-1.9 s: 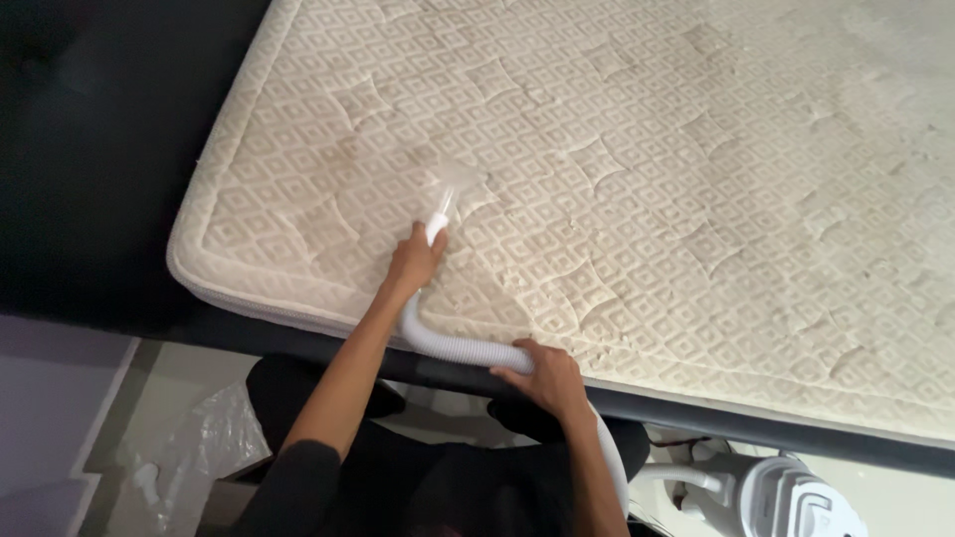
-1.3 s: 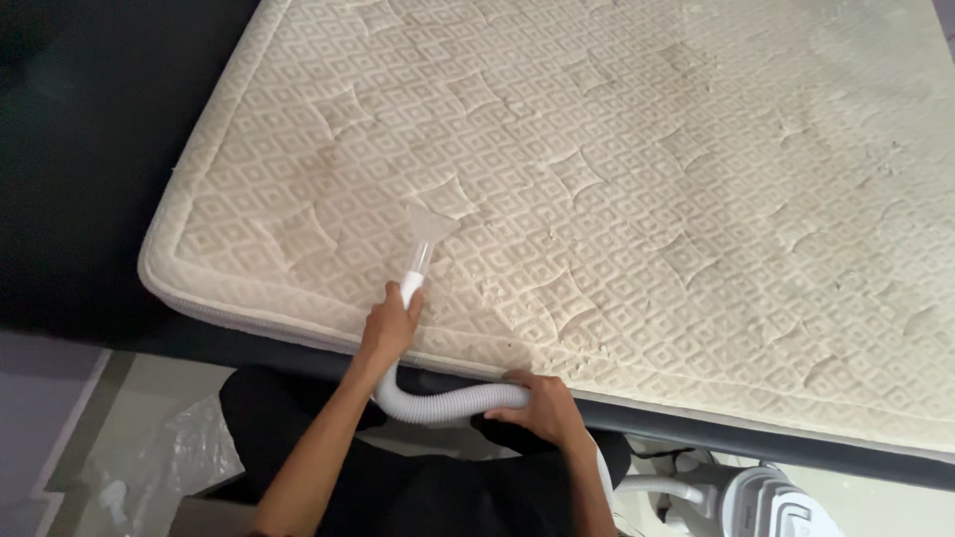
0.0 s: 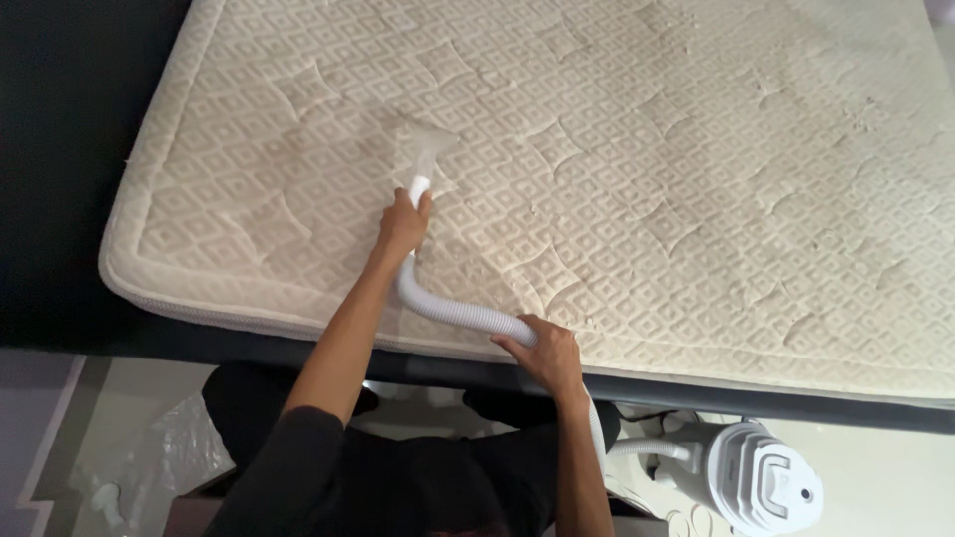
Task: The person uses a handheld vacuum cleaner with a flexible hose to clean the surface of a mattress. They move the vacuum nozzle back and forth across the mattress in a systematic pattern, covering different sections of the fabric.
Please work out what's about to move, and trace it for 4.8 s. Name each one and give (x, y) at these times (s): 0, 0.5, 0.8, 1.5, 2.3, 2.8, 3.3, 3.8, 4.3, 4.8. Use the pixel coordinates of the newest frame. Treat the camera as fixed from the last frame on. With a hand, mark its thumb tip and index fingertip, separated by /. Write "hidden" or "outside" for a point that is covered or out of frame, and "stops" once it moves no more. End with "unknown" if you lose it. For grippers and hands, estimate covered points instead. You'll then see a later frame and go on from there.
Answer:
white vacuum hose with clear nozzle: (413, 297) (399, 380) (428, 302) (437, 341) (413, 378) (452, 309) (422, 370) (460, 328) (468, 357) (470, 373)
left hand: (427, 196)/(405, 198) (422, 271)/(402, 269) (449, 203)/(428, 202) (465, 239)/(446, 234) (449, 273)/(432, 271) (484, 209)/(461, 207) (461, 262)/(442, 260) (496, 228)/(474, 225) (515, 259)/(490, 247) (526, 272)/(504, 270)
right hand: (494, 340)/(517, 321) (495, 392)/(513, 356) (505, 356)/(527, 335) (518, 382)/(536, 356) (506, 414)/(519, 373) (513, 381)/(533, 356) (500, 421)/(514, 372) (519, 399)/(535, 367) (527, 434)/(539, 396) (529, 442)/(536, 391)

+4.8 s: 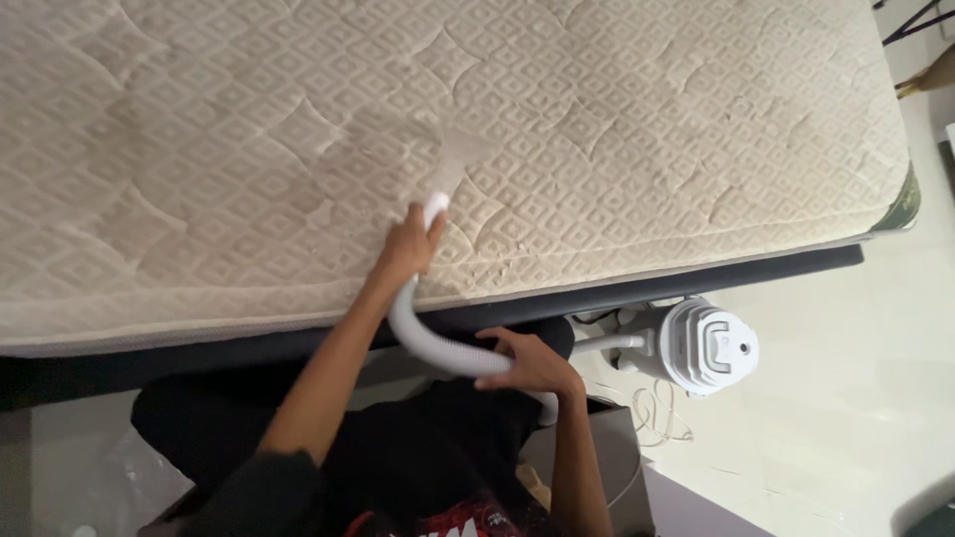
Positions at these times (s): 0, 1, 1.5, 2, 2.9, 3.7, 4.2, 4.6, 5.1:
white vacuum hose with clear nozzle: (409, 331) (467, 254) (502, 228) (455, 268) (482, 264) (484, 260) (482, 284) (489, 233) (482, 309)
left hand: (444, 212)/(422, 214) (475, 264)/(453, 243) (496, 307)/(480, 292) (364, 284)/(363, 248) (424, 265)/(411, 246) (425, 266)/(412, 249) (427, 266)/(412, 249) (431, 260)/(415, 239) (423, 270)/(416, 254)
right hand: (480, 384)/(479, 332) (485, 145)/(463, 165) (520, 113)/(511, 128) (486, 164)/(495, 174) (494, 152)/(491, 164) (493, 149)/(495, 165) (507, 172)/(503, 185) (517, 124)/(515, 139) (526, 210)/(523, 221)

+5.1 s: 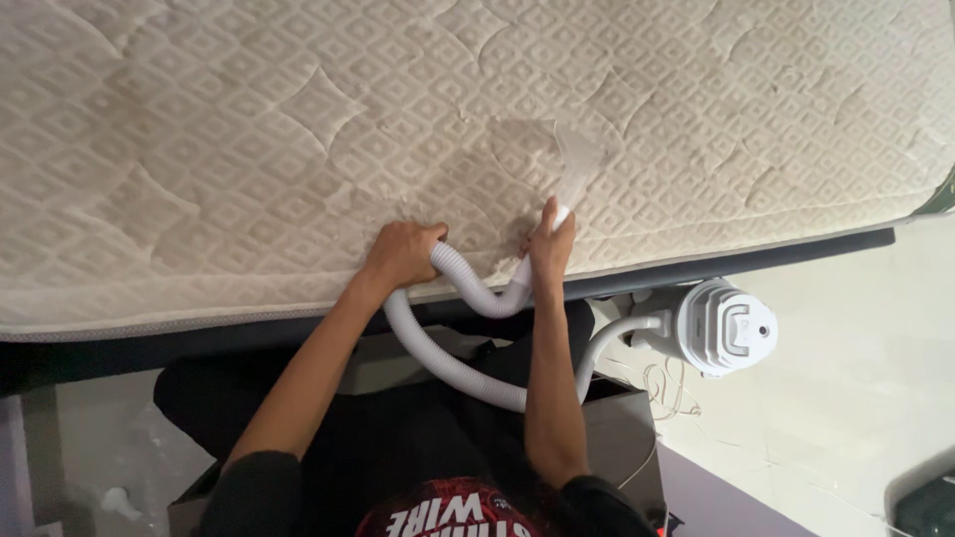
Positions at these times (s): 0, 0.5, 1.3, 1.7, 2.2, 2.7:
white vacuum hose with clear nozzle: (504, 304) (520, 253) (516, 296) (521, 264) (430, 284) (442, 243)
left hand: (444, 264)/(437, 247) (452, 256)/(441, 236) (452, 270)/(445, 250) (447, 275)/(442, 257) (345, 291)/(331, 266) (356, 252)/(351, 235)
right hand: (552, 200)/(548, 209) (573, 152)/(577, 164) (574, 195)/(567, 206) (535, 146)/(530, 159) (459, 164)/(468, 172) (439, 108)/(448, 118)

